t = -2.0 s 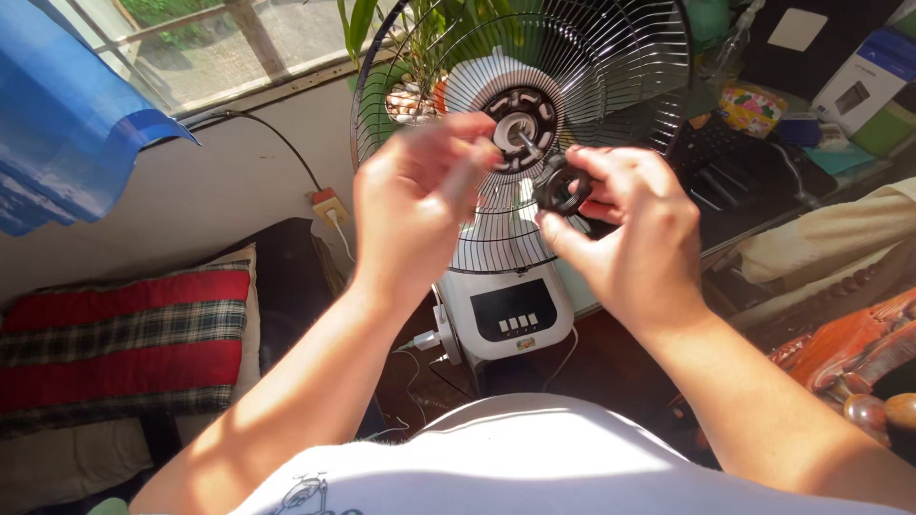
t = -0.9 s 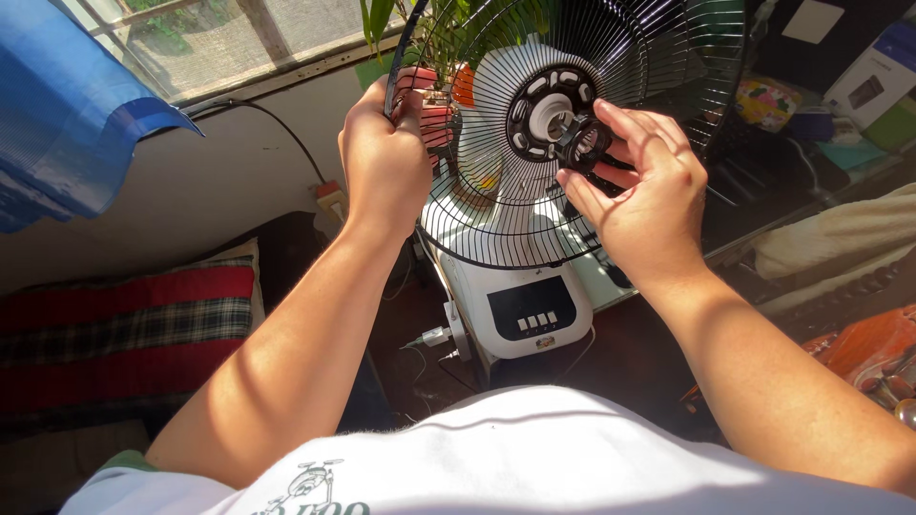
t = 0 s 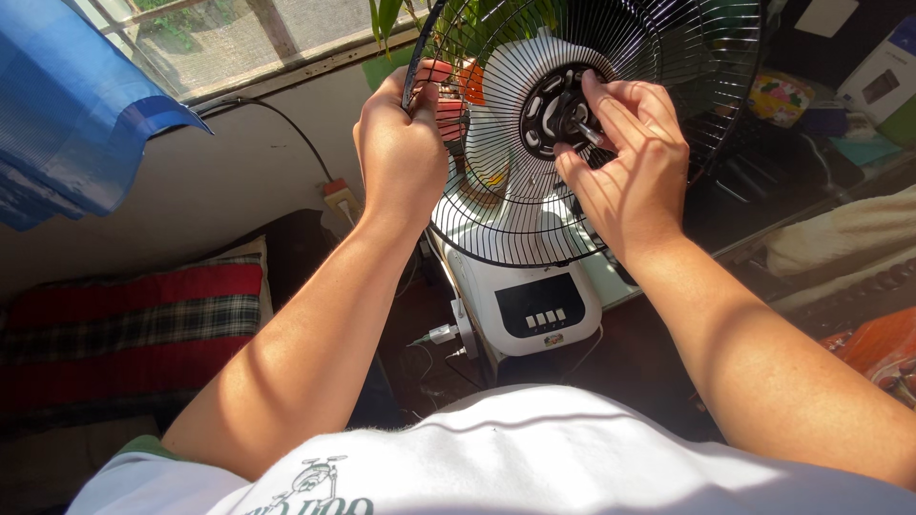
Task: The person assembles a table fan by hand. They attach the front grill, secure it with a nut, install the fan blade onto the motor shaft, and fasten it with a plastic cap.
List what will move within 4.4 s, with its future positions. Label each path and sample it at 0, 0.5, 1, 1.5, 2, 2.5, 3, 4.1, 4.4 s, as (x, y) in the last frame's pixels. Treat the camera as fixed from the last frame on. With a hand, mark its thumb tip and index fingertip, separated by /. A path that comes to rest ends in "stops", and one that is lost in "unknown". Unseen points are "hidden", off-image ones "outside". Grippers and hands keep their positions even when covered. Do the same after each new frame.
right hand: (568, 157)/(590, 83) (553, 130)/(600, 128) (549, 140)/(595, 91) (552, 149)/(577, 101) (559, 155)/(592, 95) (538, 148)/(604, 92) (543, 134)/(599, 101) (561, 153)/(575, 91) (552, 126)/(596, 97)

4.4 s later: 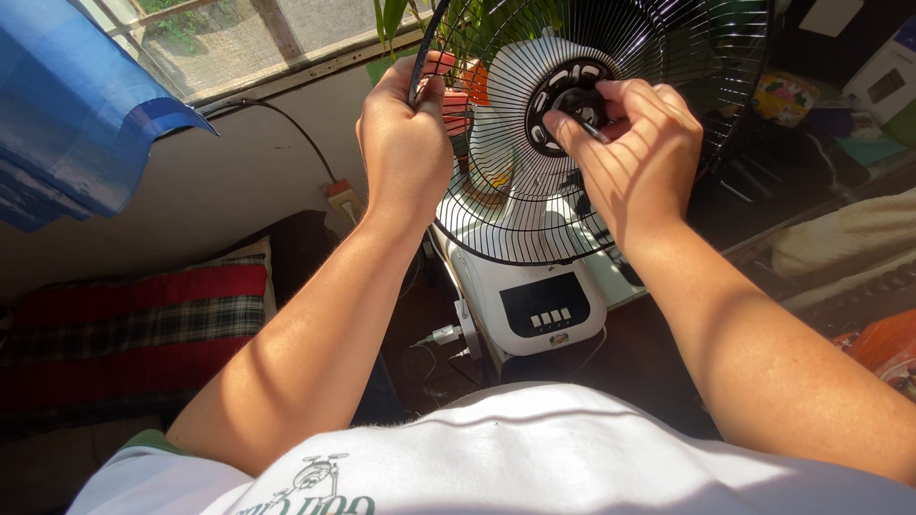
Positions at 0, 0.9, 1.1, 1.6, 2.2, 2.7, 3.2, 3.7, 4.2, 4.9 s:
black plastic ring nut: (578, 113) (625, 137) (645, 121) (615, 178) (632, 160) (642, 136) (589, 124) (576, 113) stops
right hand: (554, 121)/(597, 92) (566, 165)/(625, 79) (578, 161)/(628, 67) (571, 242)/(575, 134) (593, 203)/(646, 79) (592, 165)/(654, 103) (567, 157)/(599, 103) (554, 144)/(594, 94) (558, 151)/(587, 101) (534, 150)/(606, 83)

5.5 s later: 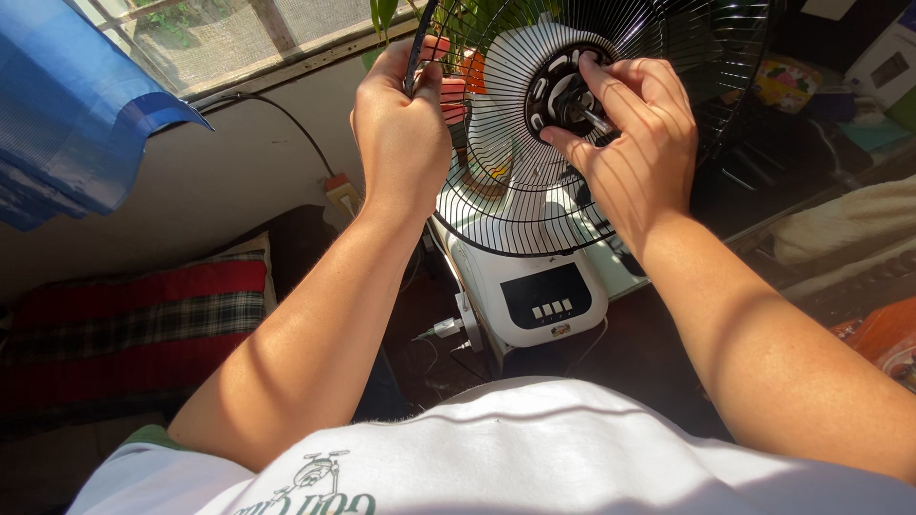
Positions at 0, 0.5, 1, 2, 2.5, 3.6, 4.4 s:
right hand: (549, 136)/(584, 65) (539, 139)/(588, 76) (552, 137)/(586, 82) (561, 146)/(596, 78) (554, 107)/(598, 135) (545, 149)/(618, 100) (544, 138)/(619, 73)

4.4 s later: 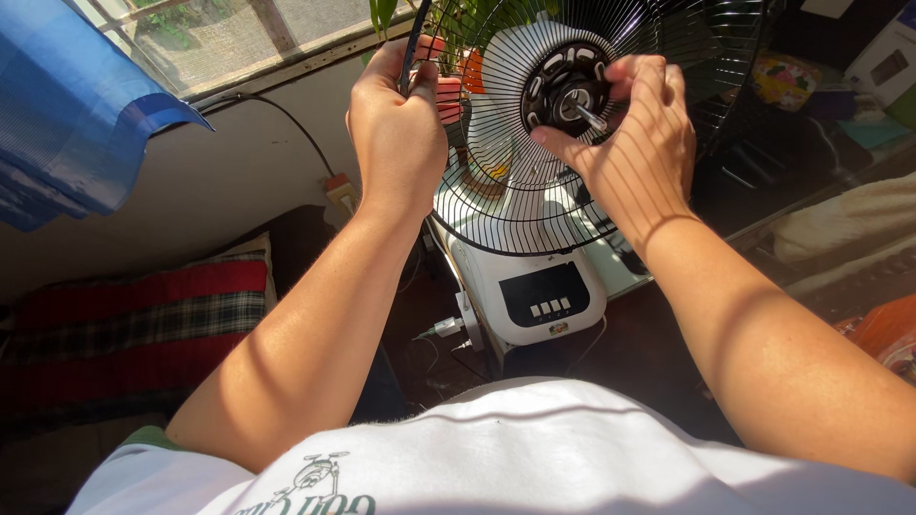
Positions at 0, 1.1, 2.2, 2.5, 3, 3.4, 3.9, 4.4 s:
black plastic ring nut: (574, 103) (573, 100) (576, 106) (576, 107) (559, 110) (542, 116) (517, 121) (533, 125)
black wire fan grill: (574, 89) (574, 88) (577, 96) (577, 99) (566, 105) (557, 108) (549, 116) (554, 118)
left hand: (425, 72)/(433, 44) (425, 66)/(433, 40) (428, 67)/(438, 46) (441, 52)/(443, 46) outside outside/(524, 3) outside/(524, 15) (495, 2)/(521, 17)
right hand: (540, 136)/(613, 71) (536, 116)/(597, 83) (536, 123)/(598, 94) (545, 141)/(596, 78) (527, 140)/(599, 112) (513, 140)/(601, 161) (548, 82)/(555, 178) (577, 92)/(532, 167)

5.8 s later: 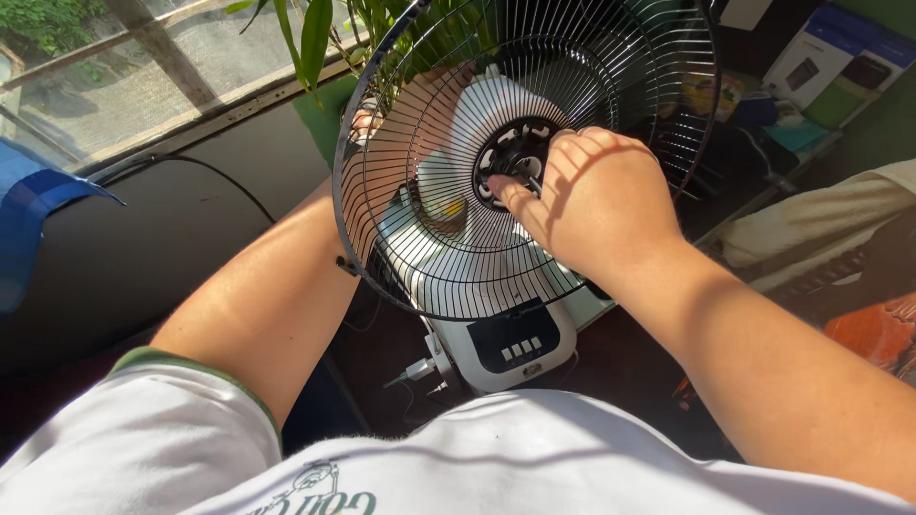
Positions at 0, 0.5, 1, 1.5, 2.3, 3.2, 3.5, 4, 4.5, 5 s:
black plastic ring nut: (522, 166) (512, 175) (511, 165) (511, 165) (522, 162) (503, 173) (520, 164) (532, 145) (540, 129) (544, 135)
black wire fan grill: (521, 154) (518, 158) (512, 159) (498, 142) (515, 152) (501, 159) (518, 153) (532, 140) (541, 121) (545, 127)
left hand: (462, 70)/(474, 79) (466, 67)/(475, 77) outside/(402, 18) (363, 80)/(377, 61) (311, 92)/(368, 62) (455, 73)/(470, 64) (429, 52)/(456, 44) (405, 95)/(408, 50) (408, 81)/(426, 90) (404, 100)/(437, 89)
right hand: (499, 192)/(563, 184) (521, 134)/(516, 214) (615, 200)/(638, 234) (630, 151)/(629, 157) (514, 153)/(539, 131) (498, 170)/(552, 149) (558, 137)/(549, 127) (529, 181)/(557, 117) (530, 170)/(555, 104) (533, 161)/(562, 123)

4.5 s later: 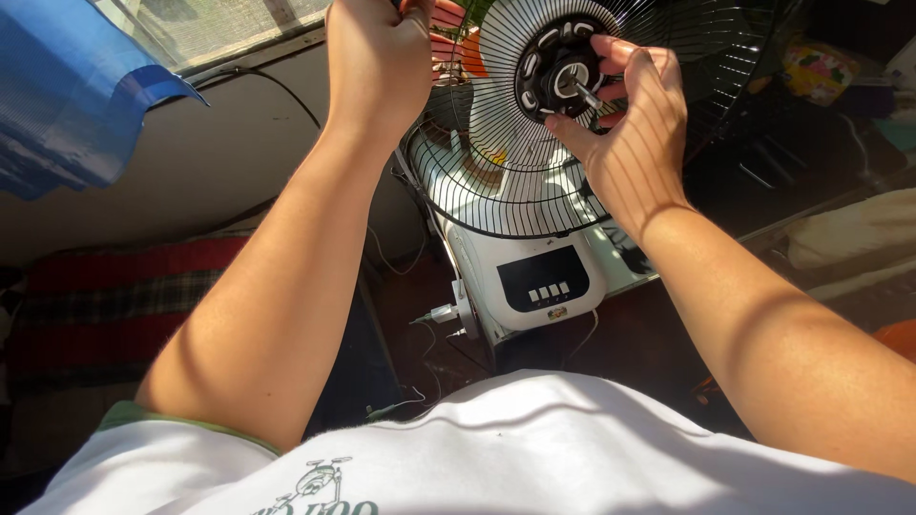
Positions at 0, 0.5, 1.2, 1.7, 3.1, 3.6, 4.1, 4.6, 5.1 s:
left hand: outside/(445, 9) (420, 18)/(458, 9) outside/(462, 6) outside/(465, 4) outside/(459, 7) (422, 3)/(461, 1) outside outside/(433, 19) outside/(444, 11)
right hand: (551, 125)/(594, 49) (555, 115)/(597, 74) (557, 119)/(596, 67) (538, 121)/(592, 37) (550, 110)/(593, 57) (551, 111)/(597, 63) stops

